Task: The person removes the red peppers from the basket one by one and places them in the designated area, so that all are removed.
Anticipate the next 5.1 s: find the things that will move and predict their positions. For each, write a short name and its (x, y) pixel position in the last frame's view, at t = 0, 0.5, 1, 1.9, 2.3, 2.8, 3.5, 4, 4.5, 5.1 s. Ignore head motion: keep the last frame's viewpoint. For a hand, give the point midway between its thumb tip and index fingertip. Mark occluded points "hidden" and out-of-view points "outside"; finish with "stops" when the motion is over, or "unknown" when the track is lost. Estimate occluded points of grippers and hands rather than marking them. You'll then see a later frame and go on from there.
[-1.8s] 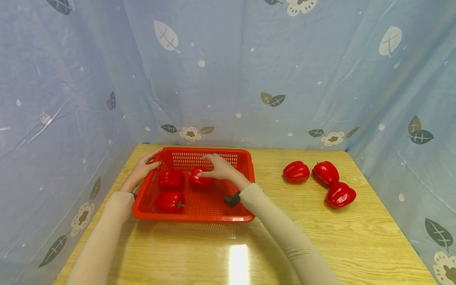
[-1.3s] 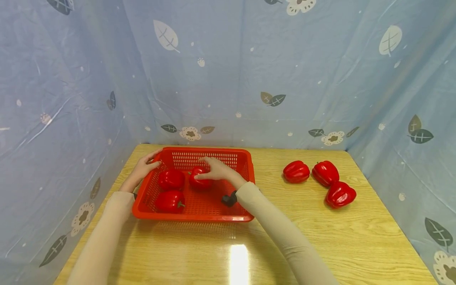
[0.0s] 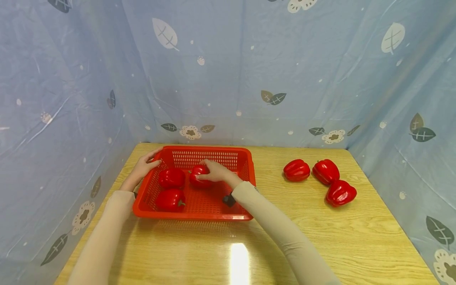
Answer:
red bell pepper: (200, 177) (201, 176) (202, 177) (201, 177) (201, 176) (203, 176) (202, 176) (201, 173) (203, 170) (208, 167)
right hand: (199, 172) (199, 173) (199, 174) (199, 175) (200, 175) (201, 173) (200, 171) (201, 168) (203, 165) (209, 161)

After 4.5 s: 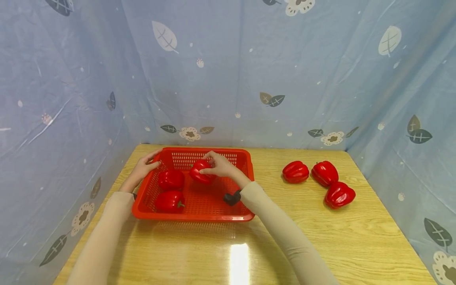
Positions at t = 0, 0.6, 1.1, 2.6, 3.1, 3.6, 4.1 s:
red bell pepper: (202, 172) (207, 168) (212, 167) (226, 162) (233, 160) (238, 159) (244, 159)
right hand: (203, 166) (208, 163) (214, 161) (230, 157) (237, 154) (243, 153) (248, 153)

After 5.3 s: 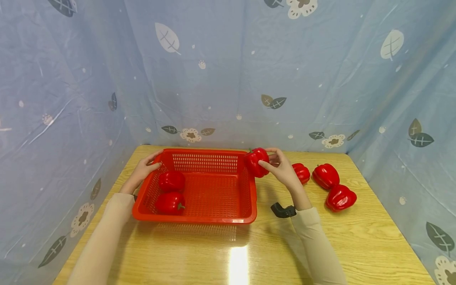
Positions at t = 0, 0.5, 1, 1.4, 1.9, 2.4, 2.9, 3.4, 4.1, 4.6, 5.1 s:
red bell pepper: (257, 162) (264, 163) (271, 167) (275, 169) (281, 174) (289, 181) (296, 187) (301, 190) (307, 198) stops
right hand: (264, 157) (271, 157) (279, 161) (284, 164) (289, 170) (298, 176) (304, 182) (310, 184) (313, 191) stops

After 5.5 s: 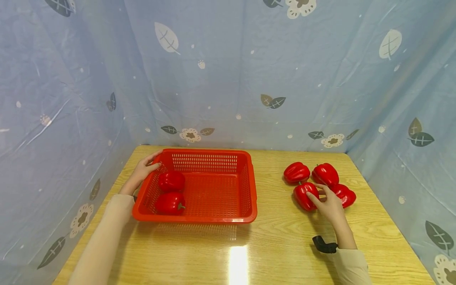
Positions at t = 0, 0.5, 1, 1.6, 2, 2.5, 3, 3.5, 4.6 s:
right hand: (313, 190) (315, 189) (316, 186) (306, 177) (295, 172) (279, 165) (266, 161) (256, 158) (237, 154)

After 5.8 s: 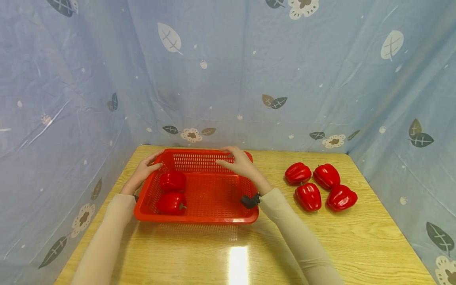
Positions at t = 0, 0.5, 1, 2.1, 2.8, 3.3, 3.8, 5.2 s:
right hand: (218, 157) (209, 162) (203, 164) (188, 169) (180, 172) (175, 175) stops

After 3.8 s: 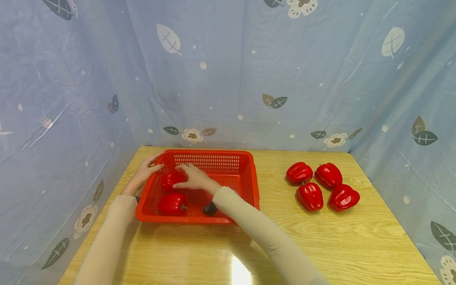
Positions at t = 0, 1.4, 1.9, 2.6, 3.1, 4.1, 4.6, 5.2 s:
red bell pepper: (174, 181) (175, 178) (177, 176) (186, 172) (192, 169) (202, 164) (208, 163) (216, 162)
right hand: (174, 178) (175, 176) (176, 174) (186, 171) (192, 167) (203, 161) (209, 160) (219, 160)

